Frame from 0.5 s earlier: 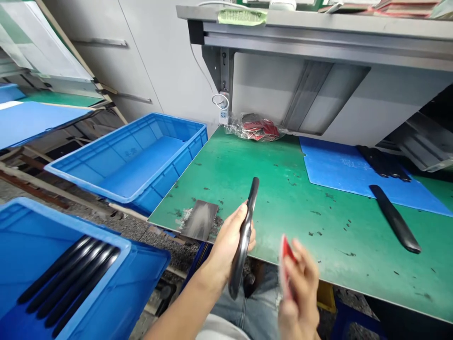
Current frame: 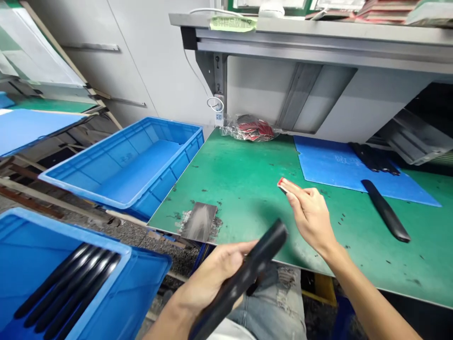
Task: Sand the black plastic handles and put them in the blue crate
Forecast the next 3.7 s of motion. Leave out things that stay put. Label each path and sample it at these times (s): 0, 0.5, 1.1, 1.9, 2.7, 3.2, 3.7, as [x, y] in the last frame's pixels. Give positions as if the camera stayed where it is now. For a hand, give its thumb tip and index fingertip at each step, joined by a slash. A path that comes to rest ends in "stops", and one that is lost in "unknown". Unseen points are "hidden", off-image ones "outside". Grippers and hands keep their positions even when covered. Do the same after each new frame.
red-backed sanding pad: [285, 186] [282, 191] [277, 197] [284, 187] [268, 259] [266, 288] [273, 278]
black plastic handle: [241, 280] [226, 266] [218, 274] [233, 283] [221, 230] [222, 232] [223, 243]
left hand: [241, 243]/[262, 243] [239, 219]/[236, 216] [231, 240]/[245, 231] [233, 258]/[259, 256] [208, 201]/[206, 215] [206, 202]/[203, 218] [208, 204]/[199, 224]

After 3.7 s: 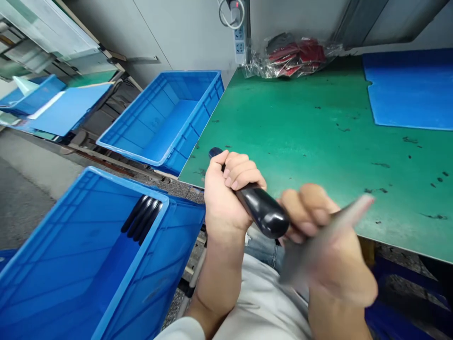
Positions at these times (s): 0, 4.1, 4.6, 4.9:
red-backed sanding pad: [326, 240] hidden outside [341, 233]
black plastic handle: hidden outside [392, 139] [297, 221]
left hand: [228, 150]/[218, 172] outside outside [335, 178]/[344, 185]

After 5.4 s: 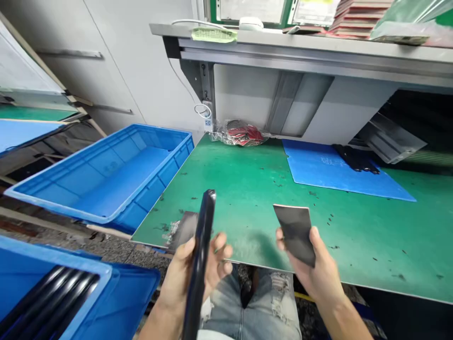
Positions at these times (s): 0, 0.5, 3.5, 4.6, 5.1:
red-backed sanding pad: [296, 233] [270, 250] [219, 281] [251, 260] [248, 272]
black plastic handle: [200, 264] [215, 269] [187, 245] [196, 219] [204, 226]
left hand: [205, 237]/[218, 227] [230, 230]/[229, 216] [176, 218]/[169, 231] [180, 200]/[201, 189] [191, 205]/[208, 196]
right hand: [309, 223]/[284, 218] [275, 270]/[262, 239] [215, 275]/[223, 254] [255, 280]/[252, 242] [249, 304]/[248, 280]

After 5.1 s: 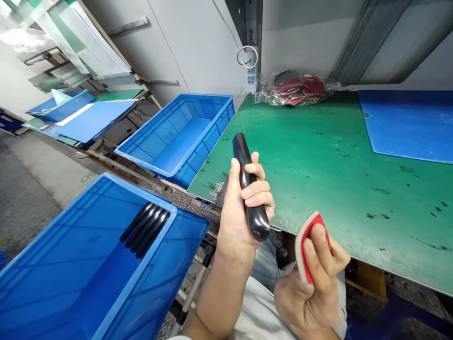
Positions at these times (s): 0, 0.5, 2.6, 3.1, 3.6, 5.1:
red-backed sanding pad: [310, 246] [355, 244] hidden [308, 212] outside outside
black plastic handle: [251, 187] [262, 189] hidden hidden hidden hidden
left hand: [237, 165]/[256, 154] [253, 158]/[271, 158] unknown
right hand: [307, 278]/[313, 254] [368, 281]/[362, 214] unknown

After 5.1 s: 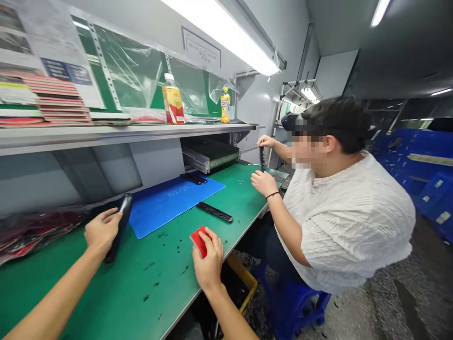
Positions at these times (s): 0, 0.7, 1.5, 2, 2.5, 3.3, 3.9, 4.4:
red-backed sanding pad: [200, 242] hidden outside outside outside outside outside outside

